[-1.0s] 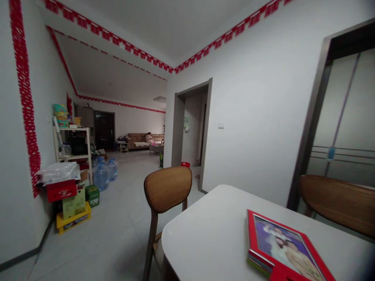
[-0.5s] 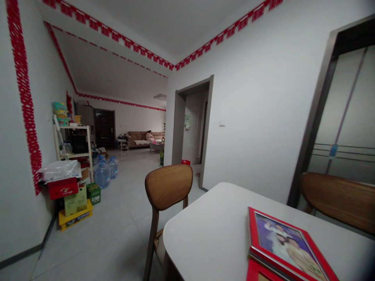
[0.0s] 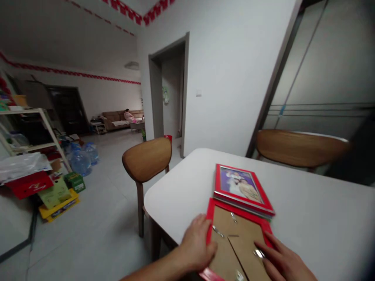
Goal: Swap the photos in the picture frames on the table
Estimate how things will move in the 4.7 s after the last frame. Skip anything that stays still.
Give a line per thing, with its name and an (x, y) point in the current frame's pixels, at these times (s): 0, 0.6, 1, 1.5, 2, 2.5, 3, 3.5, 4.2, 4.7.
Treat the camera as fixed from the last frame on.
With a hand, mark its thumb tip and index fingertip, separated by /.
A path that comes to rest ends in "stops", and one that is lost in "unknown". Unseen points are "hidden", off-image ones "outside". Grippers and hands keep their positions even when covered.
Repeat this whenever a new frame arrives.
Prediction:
red picture frame: (239, 246) (245, 261) (244, 258) (247, 261) (244, 251) (249, 256) (259, 267) (265, 270) (271, 275) outside
brown frame backing board: (239, 246) (245, 261) (244, 259) (245, 262) (243, 251) (248, 254) (214, 227) (188, 220) (185, 217) (185, 217)
photo of couple with red dress: hidden hidden hidden hidden hidden hidden (261, 259) (262, 266) (221, 226) (222, 240)
left hand: (216, 245)/(213, 219) (213, 238)/(214, 219) (214, 237)/(214, 218) (214, 238)/(215, 219) (214, 238)/(215, 219) (221, 241)/(215, 219) (199, 211)/(197, 215) (182, 212)/(178, 197) (215, 235)/(210, 209) (204, 248)/(200, 229)

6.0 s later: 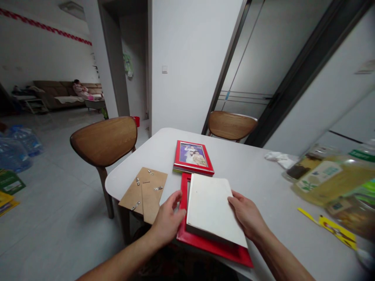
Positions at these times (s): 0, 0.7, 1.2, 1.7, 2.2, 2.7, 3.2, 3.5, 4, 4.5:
red picture frame: (211, 219) (209, 217) (209, 212) (209, 212) (209, 211) (203, 207) stops
brown frame backing board: (145, 193) (145, 193) (145, 191) (151, 193) (209, 209) (203, 206) (203, 207) (204, 210) (203, 208) (202, 207)
left hand: (185, 211)/(184, 191) (194, 235)/(197, 213) (164, 229)/(168, 199) (139, 212)/(140, 196) (202, 241)/(199, 219) (195, 234)/(194, 217) (194, 251)/(189, 225) (194, 250)/(189, 222) (192, 250)/(187, 226) (193, 250)/(188, 229)
right hand: (225, 199)/(219, 187) (220, 196)/(217, 190) (212, 198)/(217, 190) (152, 209)/(155, 192) (226, 230)/(217, 214) (211, 224)/(207, 212) (205, 242)/(197, 229) (216, 207)/(213, 204) (195, 197)/(192, 197) (187, 194)/(188, 203)

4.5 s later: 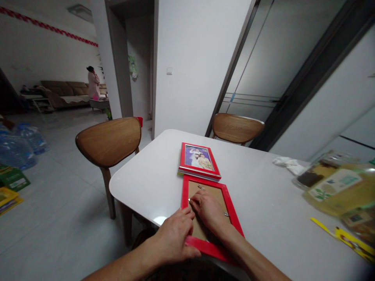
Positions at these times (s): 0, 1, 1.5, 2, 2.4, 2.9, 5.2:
red picture frame: (211, 215) (198, 184) (189, 194) (174, 212) (234, 237) (251, 211) hidden
brown frame backing board: (210, 214) (195, 186) hidden hidden hidden hidden hidden
photo of couple with red dress: hidden hidden hidden (175, 214) (237, 239) (255, 212) hidden
right hand: (193, 199)/(193, 208) (205, 182)/(206, 186) unknown

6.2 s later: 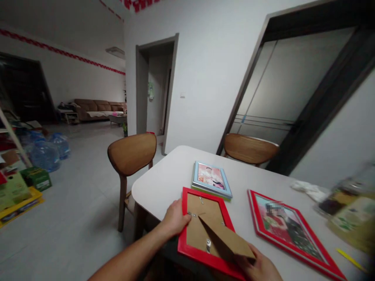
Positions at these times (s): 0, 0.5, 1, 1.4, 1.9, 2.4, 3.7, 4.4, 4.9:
brown frame backing board: (209, 226) (214, 222) (215, 221) (215, 220) (213, 219) (213, 222) (214, 210) (172, 201) (179, 193)
red picture frame: (208, 226) (213, 223) (214, 223) (214, 222) (212, 221) (213, 224) (217, 231) (223, 228) (227, 225)
purple wedding photo: hidden hidden hidden hidden hidden hidden hidden (223, 225) (220, 203)
left hand: (189, 217)/(190, 205) (193, 215)/(192, 200) (193, 214)/(195, 204) (192, 213)/(195, 203) (192, 212)/(194, 201) (192, 212)/(194, 200) (197, 200)/(197, 200) (168, 195)/(166, 184) (220, 232)/(228, 208)

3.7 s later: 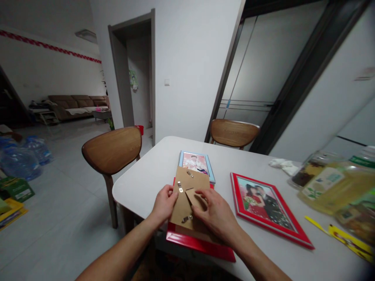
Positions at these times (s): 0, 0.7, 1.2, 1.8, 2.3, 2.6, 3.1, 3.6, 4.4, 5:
brown frame backing board: (190, 203) (152, 197) (147, 193) stops
red picture frame: (196, 222) (204, 217) (206, 215) (205, 217) (202, 217) stops
purple wedding photo: hidden (203, 214) (195, 196) (170, 206) (170, 205) (163, 183) (204, 208) (204, 212) stops
left hand: (177, 193)/(178, 193) (148, 191)/(147, 180) (197, 224)/(204, 199) (155, 220)/(153, 203) (167, 234)/(180, 216) (154, 195)/(161, 185) (182, 215)/(178, 198) (191, 249)/(192, 221) (189, 250)/(190, 219) (137, 218)/(144, 204)
right hand: (198, 205)/(197, 193) (219, 208)/(219, 195) (218, 203)/(224, 193) (221, 209)/(224, 201) (192, 207)/(189, 200) (194, 193)/(195, 185) (220, 199)/(214, 192) (213, 198)/(207, 192) (210, 200)/(213, 196) (157, 209)/(159, 196)

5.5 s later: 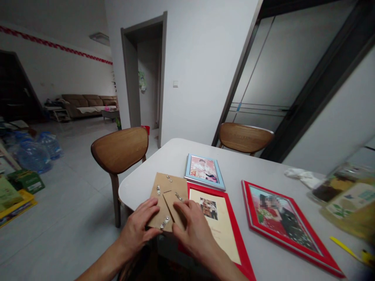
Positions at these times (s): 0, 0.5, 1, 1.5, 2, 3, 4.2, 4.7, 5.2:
brown frame backing board: (168, 201) (237, 223) (214, 221) (210, 217) (210, 216) (210, 218) (202, 211) (201, 210) (206, 220)
red picture frame: (213, 226) (210, 225) (207, 222) (206, 221) (207, 219) (209, 224) (206, 220) (206, 220) (209, 224)
left hand: (161, 231)/(160, 211) (221, 271)/(214, 229) (196, 257)/(190, 216) (202, 266)/(198, 234) (200, 265)/(195, 241) (201, 265)/(196, 239) (199, 266)/(194, 242) (200, 265)/(194, 242) (199, 267)/(196, 234)
right hand: (178, 225)/(174, 206) (251, 251)/(246, 231) (225, 244)/(217, 225) (215, 238)/(211, 224) (209, 258)/(201, 247) (226, 222)/(219, 217) (190, 209)/(188, 211) (189, 205)/(187, 208) (206, 195)/(206, 199)

